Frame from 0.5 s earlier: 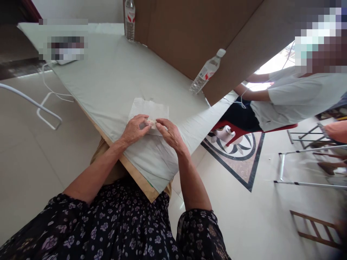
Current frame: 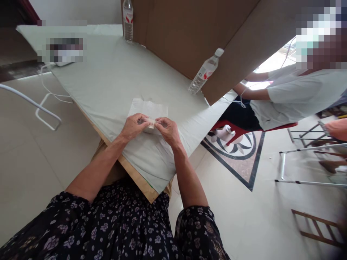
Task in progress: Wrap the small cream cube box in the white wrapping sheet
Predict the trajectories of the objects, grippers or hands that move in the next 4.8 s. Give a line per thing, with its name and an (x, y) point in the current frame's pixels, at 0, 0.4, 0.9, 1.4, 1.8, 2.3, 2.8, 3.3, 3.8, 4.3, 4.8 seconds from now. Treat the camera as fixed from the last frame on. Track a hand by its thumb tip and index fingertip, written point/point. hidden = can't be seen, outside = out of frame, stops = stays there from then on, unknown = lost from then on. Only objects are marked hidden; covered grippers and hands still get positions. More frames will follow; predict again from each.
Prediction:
small cream cube box: (151, 124) (152, 127) (152, 127) (150, 129) (149, 131) (150, 130) (154, 126) (154, 127) (154, 127) (151, 127) (151, 128)
white wrapping sheet: (149, 115) (151, 117) (152, 118) (151, 128) (151, 128) (151, 128) (154, 124) (153, 121) (153, 118) stops
left hand: (150, 122)/(146, 122) (150, 124)/(148, 124) (149, 124)/(147, 126) (142, 138)/(141, 138) (141, 142)/(140, 143) (145, 138)/(144, 139) (149, 135)/(148, 135) (151, 129)/(148, 130) (151, 124)/(148, 125) (150, 123)/(148, 124) (138, 118)/(134, 119)
right hand: (155, 123)/(156, 126) (156, 125)/(156, 127) (157, 126)/(159, 128) (161, 125)/(160, 122) (147, 136)/(148, 127) (165, 121)/(170, 114) (168, 115)/(173, 109) (169, 120)/(167, 116) (158, 126)/(158, 126) (151, 131)/(149, 127) (148, 130)/(147, 127)

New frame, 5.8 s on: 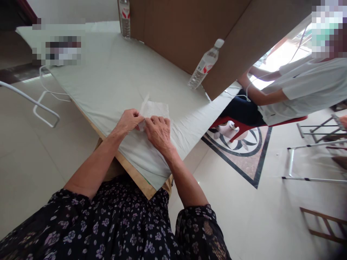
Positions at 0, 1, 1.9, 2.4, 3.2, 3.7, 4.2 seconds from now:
left hand: (142, 119)/(139, 119) (148, 123)/(151, 122) (148, 123)/(152, 124) (149, 122)/(152, 124) (147, 123)/(151, 116) (152, 123)/(150, 119) (151, 124)/(150, 121)
right hand: (146, 125)/(145, 123) (152, 129)/(147, 126) unknown

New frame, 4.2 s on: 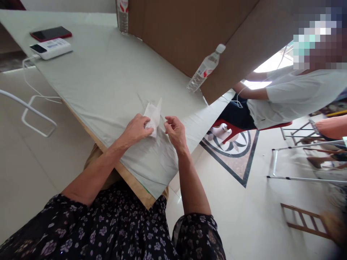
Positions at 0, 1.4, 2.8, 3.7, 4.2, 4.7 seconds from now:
white wrapping sheet: (152, 119) (153, 119) (148, 132) (150, 124) (148, 123) (148, 126)
left hand: (150, 129)/(149, 125) (152, 130)/(156, 122) (146, 137)/(151, 123) (150, 123)/(149, 122) (150, 125)/(151, 115) (150, 125)/(151, 116)
right hand: (165, 123)/(163, 118) (156, 117)/(152, 114) (152, 138)/(146, 133) (146, 129)/(150, 117) (147, 127)/(153, 117) (149, 112)/(149, 114)

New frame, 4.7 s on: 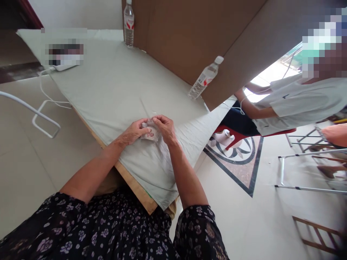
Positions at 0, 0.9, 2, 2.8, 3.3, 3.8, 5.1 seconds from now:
small cream cube box: (150, 134) (149, 131) (151, 127) stops
left hand: (153, 130)/(153, 122) (148, 123)/(151, 125) (146, 125)/(148, 121) (123, 124)/(128, 121) (118, 123)/(124, 120) (118, 124)/(124, 120) (121, 125)/(125, 122)
right hand: (152, 118)/(151, 120) (151, 135)/(157, 120) (145, 133)/(153, 118) (165, 124)/(166, 121) (165, 126)/(165, 122) (164, 127)/(163, 125) (165, 128)/(163, 125)

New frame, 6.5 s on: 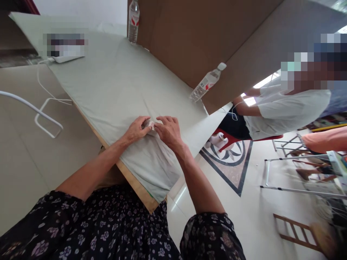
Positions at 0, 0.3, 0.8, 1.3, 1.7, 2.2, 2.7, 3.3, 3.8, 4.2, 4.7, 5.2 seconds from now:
small cream cube box: (150, 126) (151, 127) (152, 129) (153, 133) (155, 131) (155, 131) (155, 131) (167, 125) (190, 126) (190, 126) (189, 127) (179, 121)
white wrapping sheet: (150, 126) (151, 126) (157, 123) (155, 126) (158, 124) (157, 122) (159, 127) (157, 128) stops
left hand: (151, 128)/(151, 119) (150, 129)/(152, 119) (151, 132)/(155, 115) (151, 127)/(154, 120) (149, 126)/(146, 124) (134, 117)/(133, 112) (143, 121)/(145, 122) (140, 142)/(140, 131) (140, 140)/(141, 129) (147, 138)/(149, 124) (145, 135)/(145, 125) (144, 142)/(146, 128)
right hand: (155, 127)/(152, 128) (157, 120)/(154, 122) (166, 98)/(164, 100) (158, 114)/(163, 113) (166, 117)/(165, 121) (175, 119)/(176, 115) (156, 148)/(153, 147) (163, 129)/(167, 120) (174, 136)/(177, 128) (151, 134)/(154, 123) (183, 128)/(192, 123) (173, 127)/(180, 115)

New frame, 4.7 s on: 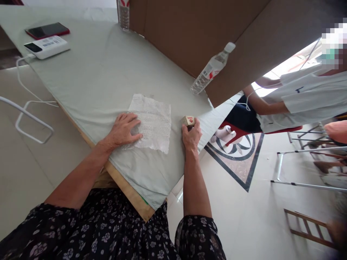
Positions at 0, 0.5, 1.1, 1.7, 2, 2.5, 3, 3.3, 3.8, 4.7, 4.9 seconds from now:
small cream cube box: (189, 121) (175, 117) (149, 129) (149, 130) (149, 130) (149, 130) (150, 131) (150, 133) hidden hidden hidden
white wrapping sheet: (150, 123) (150, 123) (150, 123) (150, 123) (150, 123) (149, 119) (150, 119) (150, 120) (149, 121) (153, 119) (157, 119)
left hand: (140, 133)/(140, 123) (139, 141)/(141, 125) (139, 141)/(141, 123) (138, 143)/(139, 123) (132, 158)/(138, 141) (145, 128)/(143, 129) (146, 128)/(143, 129) (146, 128)/(142, 130) (131, 125)/(130, 121) (131, 128)/(128, 129) (140, 127)/(137, 125)
right hand: (183, 123)/(193, 117) (170, 124)/(178, 109) (150, 136)/(147, 121) (152, 137)/(153, 119) (153, 156)/(150, 150) (156, 127)/(157, 129) (155, 126)/(155, 129) (160, 130)/(155, 127) (141, 134)/(140, 129) (138, 133)/(140, 131) (140, 133)/(140, 124)

